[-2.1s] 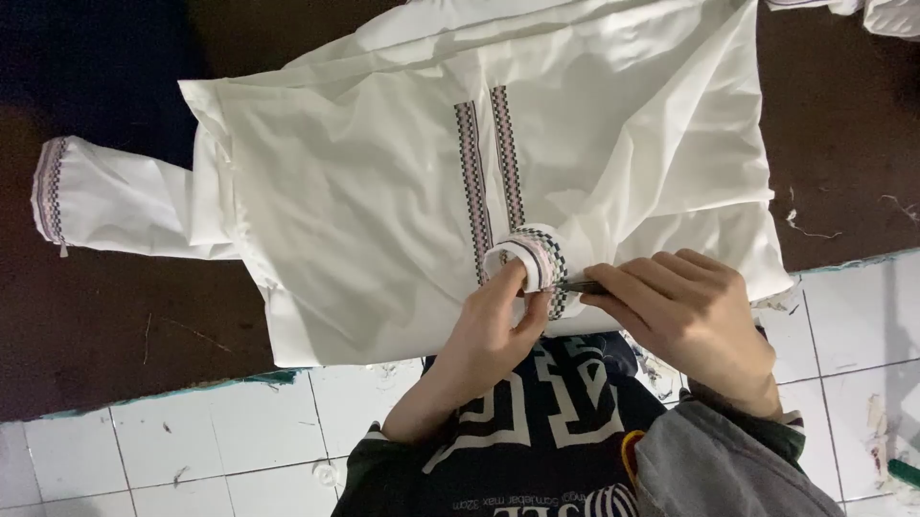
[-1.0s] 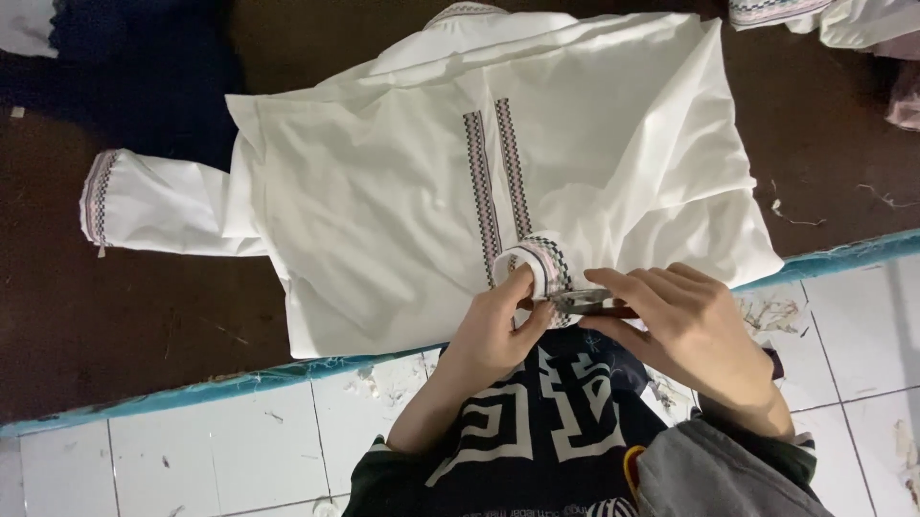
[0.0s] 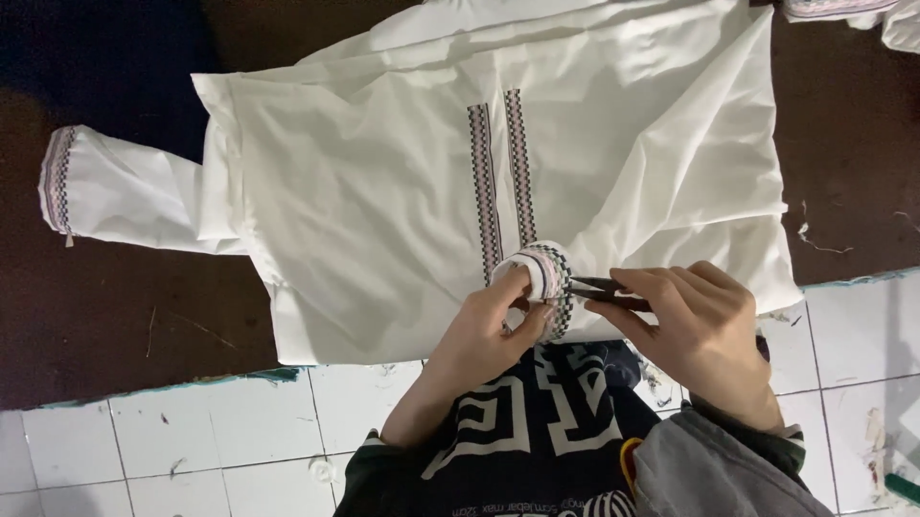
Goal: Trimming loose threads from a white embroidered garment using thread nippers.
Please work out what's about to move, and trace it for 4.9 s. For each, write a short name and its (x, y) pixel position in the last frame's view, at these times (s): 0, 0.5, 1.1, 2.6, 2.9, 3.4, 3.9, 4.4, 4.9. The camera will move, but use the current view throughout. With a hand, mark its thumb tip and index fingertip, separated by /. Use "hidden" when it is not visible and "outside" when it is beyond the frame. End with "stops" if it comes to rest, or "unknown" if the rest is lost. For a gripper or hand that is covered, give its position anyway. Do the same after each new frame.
thread nippers: (609, 292) (591, 328) (601, 285) (611, 285) (611, 281) (598, 327) (601, 293) (614, 288) (604, 297)
left hand: (549, 308)/(550, 302) (550, 308)/(552, 285) (555, 318)/(549, 304) (550, 301)/(561, 261) (549, 304)/(560, 275) (551, 301)/(563, 281) (554, 301)/(571, 279) (548, 294)/(554, 288) (550, 298)/(561, 284)
right hand: (591, 306)/(625, 278) (578, 352)/(589, 306) (584, 294)/(608, 272) (590, 299)/(618, 262) (589, 291)/(616, 262) (583, 348)/(601, 312) (579, 304)/(590, 272) (599, 292)/(609, 267) (596, 303)/(601, 280)

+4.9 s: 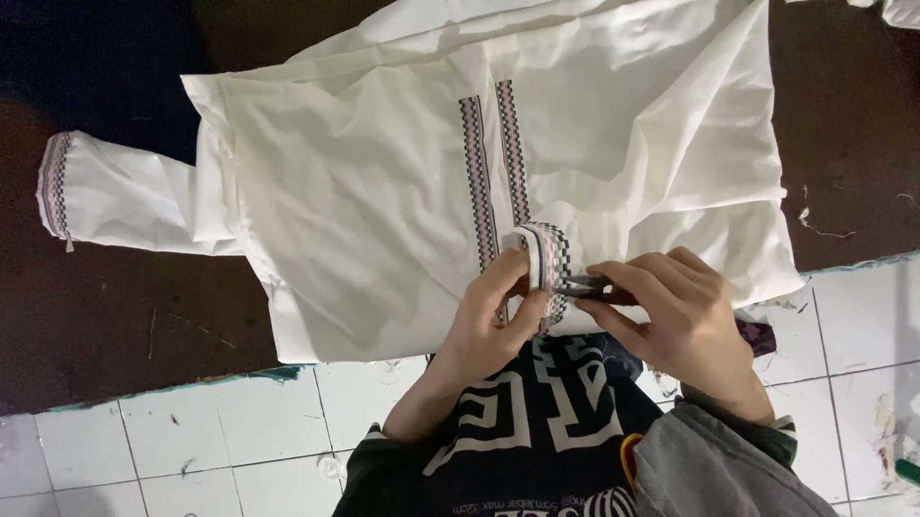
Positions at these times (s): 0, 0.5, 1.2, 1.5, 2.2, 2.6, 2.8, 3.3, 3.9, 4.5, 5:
thread nippers: (595, 289) (609, 295) (598, 285) (594, 286) (592, 285) (588, 292) (622, 284) (598, 312) (604, 341) (731, 364) (689, 314)
left hand: (541, 291)/(552, 277) (544, 290)/(547, 283) (545, 291)/(542, 293) (546, 296)/(551, 289) (552, 300)/(560, 240) (548, 302)/(558, 249) (549, 296)/(546, 291) (547, 299)/(544, 243) (561, 282)/(532, 203) (513, 235)/(478, 169) (508, 250)/(489, 193)
right hand: (588, 295)/(591, 271) (594, 313)/(613, 280) (583, 300)/(606, 271) (571, 302)/(594, 270) (575, 299)/(582, 269) (583, 300)/(594, 287) (603, 308)/(627, 268) (579, 308)/(580, 295) (591, 316)/(582, 322) (716, 359)/(698, 377) (653, 305)/(669, 290)

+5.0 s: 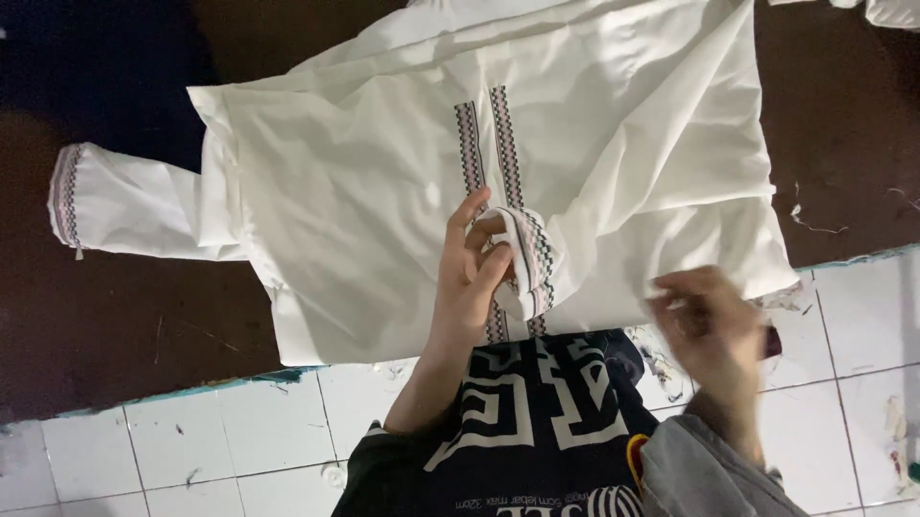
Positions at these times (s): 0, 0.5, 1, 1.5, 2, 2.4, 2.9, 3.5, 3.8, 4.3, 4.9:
thread nippers: (684, 309) (598, 297) (539, 331) (586, 281) (577, 272) (594, 280) (584, 277) (643, 314) (622, 289) (596, 283) (590, 274)
left hand: (503, 247)/(484, 193) (521, 248)/(527, 260) (503, 260)/(500, 216) (522, 263)/(539, 263) (519, 274)/(532, 279) (520, 270)/(536, 275) (537, 276)/(539, 290) (531, 268)/(523, 284) (534, 275)/(538, 264) (539, 278)/(543, 271) (539, 277)/(550, 268)
right hand: (649, 301)/(665, 286) (569, 288)/(568, 279) (543, 331)/(535, 312) (573, 294)/(584, 263) (565, 281)/(574, 255) (567, 292)/(578, 259) (574, 271)/(577, 262) (622, 322)/(633, 316) (593, 316)/(609, 267) (570, 298)/(595, 269) (574, 292)/(591, 256)

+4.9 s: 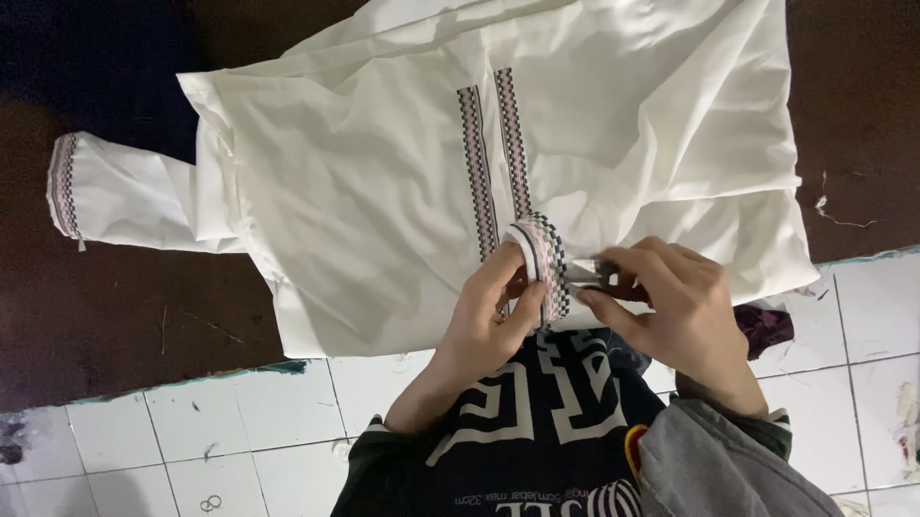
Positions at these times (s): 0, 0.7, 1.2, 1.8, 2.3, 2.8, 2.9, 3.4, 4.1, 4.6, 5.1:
thread nippers: (597, 276) (608, 312) (600, 280) (628, 325) (602, 306) (601, 323) (601, 328) (615, 297) (612, 295) (609, 292) (603, 298)
left hand: (542, 281)/(555, 271) (539, 281)/(545, 227) (548, 288)/(562, 246) (551, 285)/(566, 236) (546, 285)/(569, 247) (563, 291)/(584, 268) (563, 289)/(587, 263) (567, 282)/(580, 261) (566, 280)/(582, 249) stops
right hand: (580, 294)/(599, 256) (580, 319)/(592, 292) (590, 284)/(600, 259) (582, 300)/(590, 277) (581, 278)/(579, 275) (585, 294)/(576, 293) (585, 300)/(573, 299) (602, 304)/(617, 275) (608, 297)/(610, 279) (607, 295)/(609, 277) (610, 299)/(609, 288)

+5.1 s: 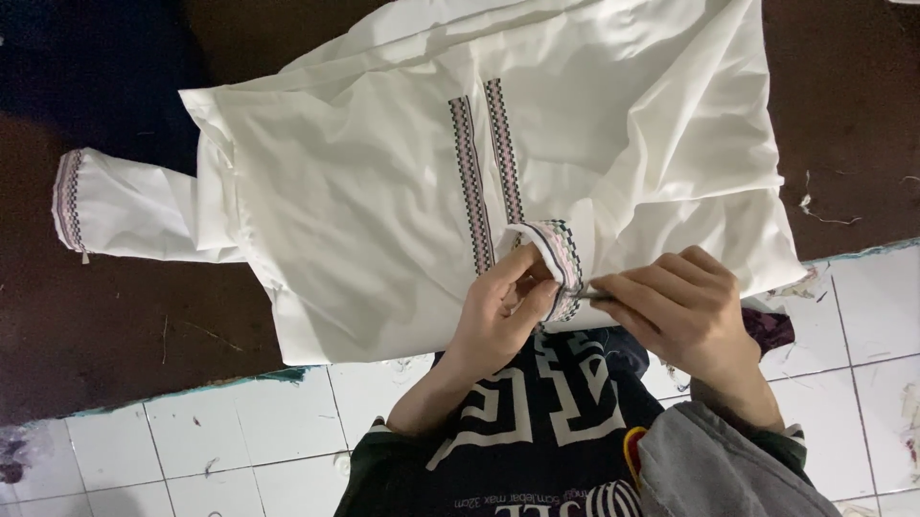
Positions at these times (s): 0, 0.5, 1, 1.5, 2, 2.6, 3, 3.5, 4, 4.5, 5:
white embroidered shirt: (482, 180) (482, 181) (484, 184) (487, 186) (488, 188) (485, 187) (490, 212) (504, 229) (519, 227) (508, 201) (506, 190)
thread nippers: (592, 296) (600, 313) (610, 306) (615, 288) (599, 314) (627, 309) (630, 340) (849, 245) (766, 220) (701, 201) (808, 228)
left hand: (554, 281)/(567, 248) (550, 276)/(566, 259) (551, 278)/(554, 257) (554, 294)/(554, 254) (552, 287)/(561, 251) (555, 297)/(559, 250) (564, 311)/(563, 282) (546, 319)/(556, 292) (552, 293)/(506, 198) (511, 250)/(511, 232) (499, 231)/(503, 207)
right hand: (599, 297)/(598, 286) (577, 291)/(574, 281) (595, 324)/(598, 295) (595, 295)/(603, 263) (592, 323)/(598, 303) (591, 333)/(606, 294) (599, 336)/(595, 332) (849, 196)/(884, 206) (871, 191)/(889, 165) (672, 201)/(702, 206) (787, 219)/(781, 216)

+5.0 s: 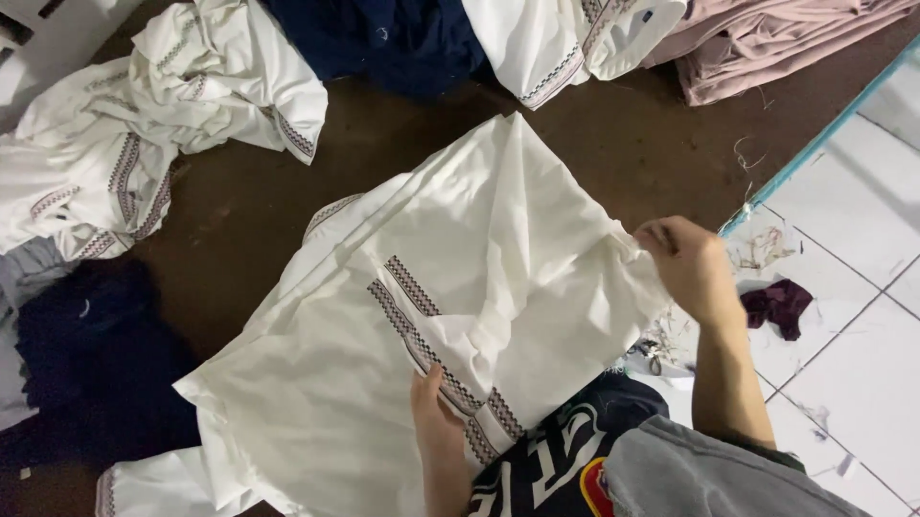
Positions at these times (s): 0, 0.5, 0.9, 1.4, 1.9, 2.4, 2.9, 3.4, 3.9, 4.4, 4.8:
thread nippers: (664, 238) (568, 181) (560, 139) (600, 164) (643, 192) (691, 222) (629, 251) (621, 234) (612, 253) (741, 214) (630, 239)
left hand: (438, 366)/(439, 343) (492, 389)/(467, 369) (477, 383)/(463, 363) (469, 382)/(469, 376) (498, 415)/(479, 383) (373, 386)/(403, 347) (448, 402)/(456, 412) (415, 386)/(396, 363) (423, 381)/(379, 354) (383, 403)/(388, 381) (386, 391)/(382, 387)
right hand: (646, 240)/(642, 240) (556, 206)/(566, 179) (543, 157)/(556, 138) (721, 128)/(740, 146) (838, 105)/(809, 115) (674, 206)/(680, 243) (636, 253)/(622, 247) (614, 233)/(604, 227) (606, 261)/(611, 245) (725, 196)/(716, 181) (612, 253)/(617, 239)

